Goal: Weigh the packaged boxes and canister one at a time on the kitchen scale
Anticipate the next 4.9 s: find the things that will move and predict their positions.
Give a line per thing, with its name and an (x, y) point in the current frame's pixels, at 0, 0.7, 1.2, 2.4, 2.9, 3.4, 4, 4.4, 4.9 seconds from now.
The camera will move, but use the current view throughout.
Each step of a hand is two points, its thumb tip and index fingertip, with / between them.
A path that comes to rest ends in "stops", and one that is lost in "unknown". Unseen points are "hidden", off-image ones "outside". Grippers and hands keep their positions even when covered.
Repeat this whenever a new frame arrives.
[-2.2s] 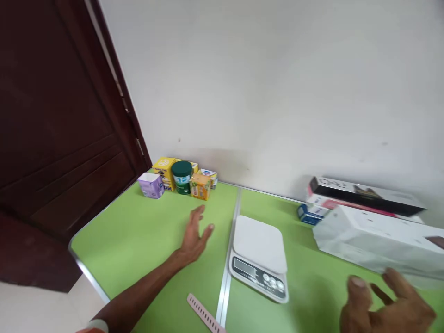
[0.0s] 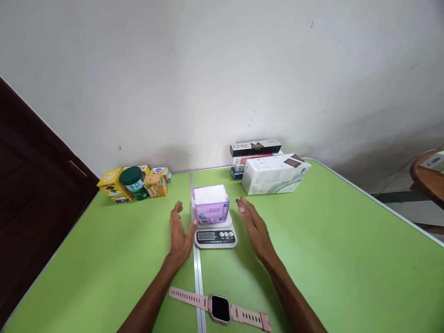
purple tissue pack: (211, 205) (211, 205) (212, 203) (302, 190) stops
orange tissue pack: (155, 185) (155, 185) (155, 185) (155, 185) (156, 186) (158, 190) (170, 208) (210, 202) (211, 204)
left hand: (194, 218)/(180, 202) (175, 213)/(170, 203) (210, 215)/(202, 194) (209, 197)/(202, 185) (161, 194)/(150, 191) (162, 203)/(154, 196) (177, 224)/(168, 215) (212, 222)/(202, 206) (184, 211)/(176, 203)
right hand: (236, 208)/(236, 197) (246, 209)/(241, 205) (215, 217)/(222, 193) (310, 216)/(318, 211) (163, 184)/(168, 181) unknown

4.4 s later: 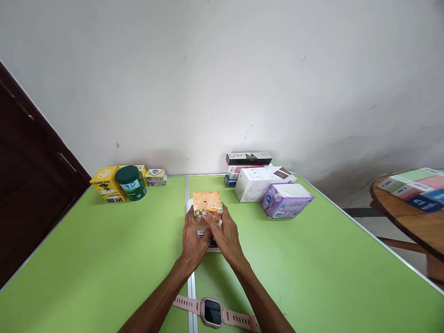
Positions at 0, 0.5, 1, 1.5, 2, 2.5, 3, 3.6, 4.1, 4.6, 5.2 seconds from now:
orange tissue pack: (207, 206) (206, 208) (206, 208) (209, 206) (259, 205) (261, 196) (259, 202) stops
green canister: (131, 183) (131, 183) (131, 183) (131, 183) (131, 183) (131, 183) (131, 183) (135, 183) (140, 197) (196, 198) (212, 200)
left hand: (208, 225)/(198, 209) (180, 214)/(172, 205) (179, 213)/(168, 206) (210, 215)/(204, 195) (262, 215)/(251, 197) (260, 206)/(252, 190) (171, 197)/(161, 188) (146, 201)/(129, 193) (146, 207)/(134, 202) (205, 216)/(188, 200) (217, 222)/(197, 197)
right hand: (205, 210)/(211, 198) (239, 211)/(235, 205) (242, 215)/(236, 210) (227, 214)/(220, 200) (275, 215)/(274, 203) (255, 218)/(259, 206) (223, 217)/(223, 212) (126, 193)/(138, 181) (132, 210)/(145, 199) (183, 213)/(201, 206) (205, 214)/(219, 203)

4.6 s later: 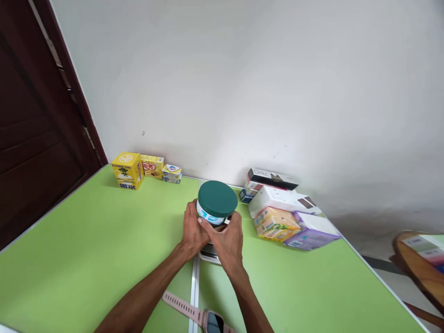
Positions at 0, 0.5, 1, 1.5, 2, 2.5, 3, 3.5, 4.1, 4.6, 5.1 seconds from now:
green canister: (216, 204) (230, 210) (228, 211) (228, 211) (233, 214) (334, 271) (361, 270) hidden hidden hidden (342, 259)
yellow WATER box: (128, 170) (128, 170) (128, 170) (128, 170) (128, 170) (128, 170) (128, 170) (128, 170) (128, 169) (128, 184) (160, 228)
left hand: (221, 224)/(206, 205) (231, 234)/(214, 203) (197, 219)/(188, 207) (213, 229)/(197, 202) (242, 235)/(226, 203) (363, 313)/(319, 243) (364, 304)/(325, 247) (171, 209)/(163, 197) (143, 182)/(116, 175) (140, 197)/(123, 195) (167, 253)/(148, 232)
right hand: (201, 216)/(221, 214) (223, 223)/(237, 215) (261, 239)/(249, 235) (228, 231)/(253, 213) (223, 228)/(245, 212) (315, 277)/(343, 273) (323, 266)/(358, 271) (199, 230)/(206, 216) (136, 187)/(145, 176) (134, 211)/(143, 191) unknown

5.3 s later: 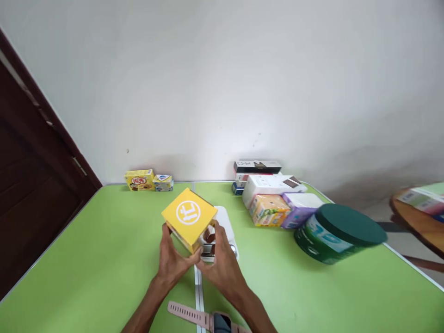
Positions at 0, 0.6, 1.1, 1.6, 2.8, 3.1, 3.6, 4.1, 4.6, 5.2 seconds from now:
yellow WATER box: (190, 222) (211, 205) (209, 206) (209, 206) (285, 231) (294, 232) (298, 233) stops
white and yellow soap pack: (163, 182) (163, 182) (163, 182) (163, 182) (163, 182) (163, 182) (163, 182) (165, 184) (163, 186) (150, 239)
left hand: (196, 245)/(175, 224) (218, 229)/(200, 212) (178, 216)/(180, 211) (179, 215)/(179, 208) (294, 243)/(270, 215) unknown
right hand: (197, 251)/(210, 218) (216, 232)/(230, 206) (249, 224)/(241, 218) (248, 225)/(243, 217) (309, 253)/(306, 237) (313, 259)/(334, 250) (213, 223)/(213, 211) (164, 182)/(172, 175) (160, 189)/(168, 186) (157, 250)/(160, 229)

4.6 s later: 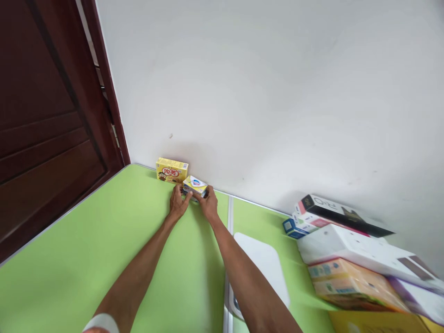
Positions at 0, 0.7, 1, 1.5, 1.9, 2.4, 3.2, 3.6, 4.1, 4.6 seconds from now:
white and yellow soap pack: (196, 187) (172, 252) (239, 251) (264, 257) (258, 255) (258, 255) outside outside outside outside
left hand: (190, 191)/(184, 186) (170, 259)/(162, 247) (241, 268)/(224, 245) (264, 269)/(247, 252) (220, 240)/(214, 232) (245, 262)/(224, 218) outside outside outside (181, 213)/(170, 199)
right hand: (194, 190)/(200, 188) (177, 268)/(186, 243) (241, 269)/(252, 242) (269, 280)/(277, 249) (328, 304)/(299, 272) (300, 290)/(304, 263) outside outside unknown

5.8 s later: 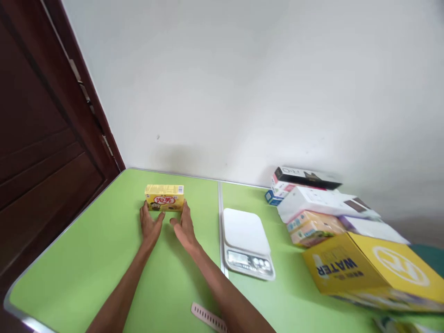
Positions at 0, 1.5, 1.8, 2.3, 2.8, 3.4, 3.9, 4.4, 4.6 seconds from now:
yellow WATER box: (371, 273) (371, 273) (371, 273) (371, 273) (371, 273) (371, 273) (376, 263) (312, 230) (268, 219)
yellow snack box with red logo: (164, 198) (241, 219) (244, 216) (330, 294) outside outside stops
left hand: (162, 211)/(148, 200) (209, 215)/(200, 206) (230, 232)/(218, 209) (289, 326)/(268, 268) outside/(310, 300) outside/(317, 274) (406, 300)/(359, 232) (317, 246)/(300, 198) (274, 231)/(259, 192)

